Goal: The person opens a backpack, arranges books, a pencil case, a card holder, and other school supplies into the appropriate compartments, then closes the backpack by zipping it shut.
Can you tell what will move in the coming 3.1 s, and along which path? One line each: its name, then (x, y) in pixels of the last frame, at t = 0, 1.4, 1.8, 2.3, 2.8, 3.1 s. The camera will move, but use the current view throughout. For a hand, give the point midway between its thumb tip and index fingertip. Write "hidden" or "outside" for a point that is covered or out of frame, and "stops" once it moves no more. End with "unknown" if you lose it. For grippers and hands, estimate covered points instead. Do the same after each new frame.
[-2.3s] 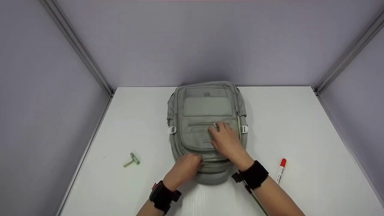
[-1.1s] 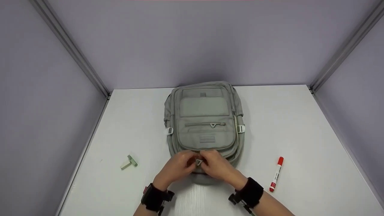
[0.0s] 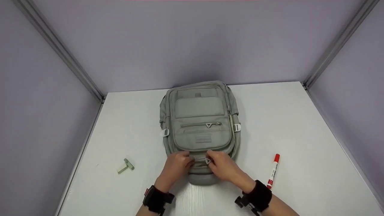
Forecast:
left hand: (192, 162) (191, 163) (193, 161) (210, 156) stops
right hand: (208, 162) (236, 138) (237, 134) (238, 136) (238, 129) (238, 124)

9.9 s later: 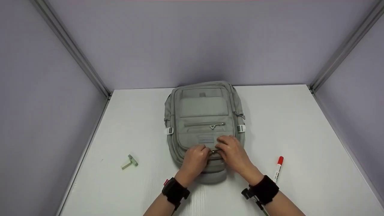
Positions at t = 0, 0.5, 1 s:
left hand: (209, 152) (203, 153) (194, 153)

